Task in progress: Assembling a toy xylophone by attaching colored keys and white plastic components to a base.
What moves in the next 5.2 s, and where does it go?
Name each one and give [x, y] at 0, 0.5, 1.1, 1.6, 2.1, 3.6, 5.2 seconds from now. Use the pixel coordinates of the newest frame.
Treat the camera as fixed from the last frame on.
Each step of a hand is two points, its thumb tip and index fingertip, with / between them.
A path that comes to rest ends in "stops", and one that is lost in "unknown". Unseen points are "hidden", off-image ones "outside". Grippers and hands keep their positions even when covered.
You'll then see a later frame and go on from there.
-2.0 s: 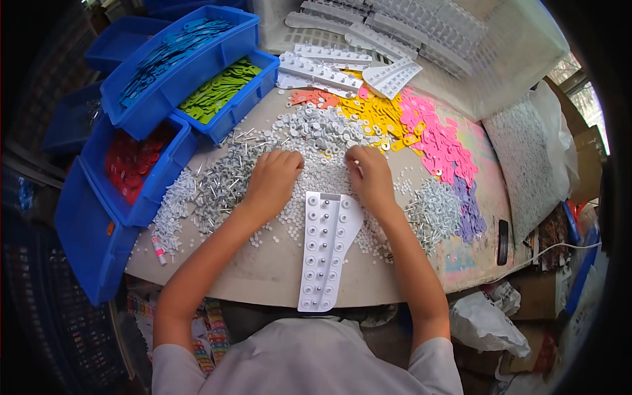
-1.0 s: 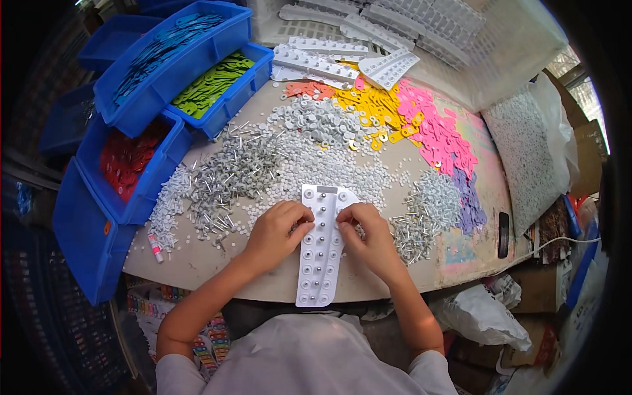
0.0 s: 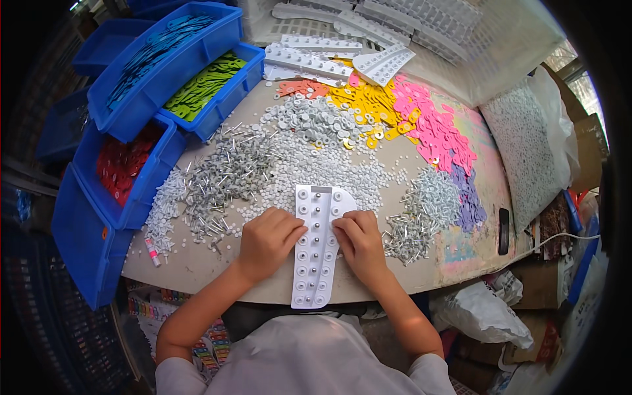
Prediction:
left hand: [301, 232]/[300, 226] [299, 166]/[297, 164] [318, 160]/[316, 155] [302, 241]/[304, 237] [305, 243]/[301, 238] [312, 147]/[310, 145] [307, 257]/[305, 252]
right hand: [337, 231]/[338, 225] [349, 193]/[350, 186] [356, 188]/[360, 184] [335, 244]/[336, 240] [333, 244]/[336, 238] [371, 186]/[371, 182] [335, 257]/[338, 252]

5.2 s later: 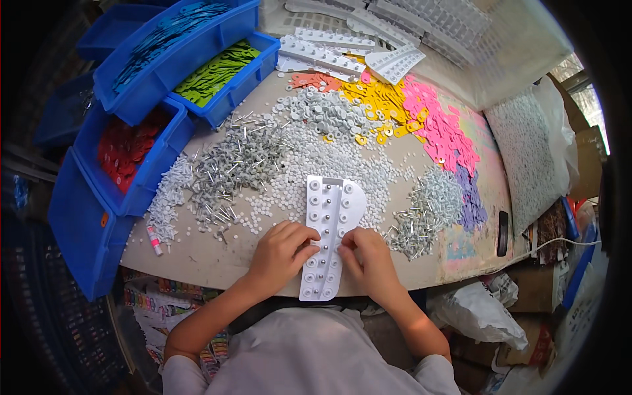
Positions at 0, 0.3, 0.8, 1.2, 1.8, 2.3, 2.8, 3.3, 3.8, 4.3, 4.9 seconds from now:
small white plastic washer: hidden hidden hidden hidden [308, 219] [317, 262] [309, 260] stops
small white plastic washer: hidden hidden hidden hidden hidden hidden hidden hidden hidden [282, 127] [308, 282]
left hand: [315, 249]/[313, 244] [313, 253]/[311, 245] [275, 134]/[278, 127] [268, 115]/[265, 113] [300, 225]/[302, 219] [312, 267]/[314, 261] [307, 264]/[305, 258] [293, 228]/[297, 218] [273, 111]/[269, 106] [279, 140]/[277, 134] [300, 285]/[304, 279]
right hand: [343, 250]/[346, 245] [343, 257]/[341, 247] [370, 231]/[371, 226] [378, 170]/[379, 164] [368, 141]/[369, 138] [341, 266]/[339, 261] [336, 266]/[338, 260] [331, 267]/[336, 259] [377, 185]/[379, 178] [364, 131]/[363, 125] [346, 266]/[345, 261]

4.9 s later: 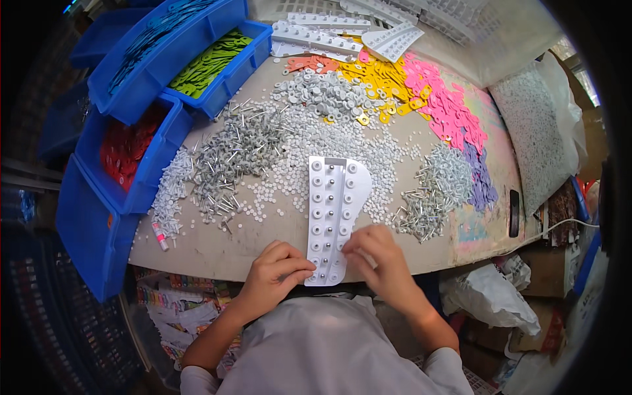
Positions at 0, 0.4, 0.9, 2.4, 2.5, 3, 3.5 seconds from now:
small white plastic washer: [345, 252] [337, 263] stops
small white plastic washer: hidden hidden hidden [300, 225] [298, 237] [315, 276] [316, 274]
small white plastic washer: hidden hidden hidden hidden [362, 153] [333, 278] [335, 273]
left hand: [307, 273]/[311, 266] [316, 263]/[313, 257] [312, 261]/[311, 253] [300, 229]/[297, 224] [296, 244]/[294, 240] [310, 280]/[310, 276] [313, 280]/[313, 273]
right hand: [354, 251]/[352, 246] [341, 265]/[341, 258] [341, 265]/[342, 260] [360, 138]/[364, 136] [366, 163]/[368, 157] [338, 282]/[340, 278] [339, 279]/[338, 272]

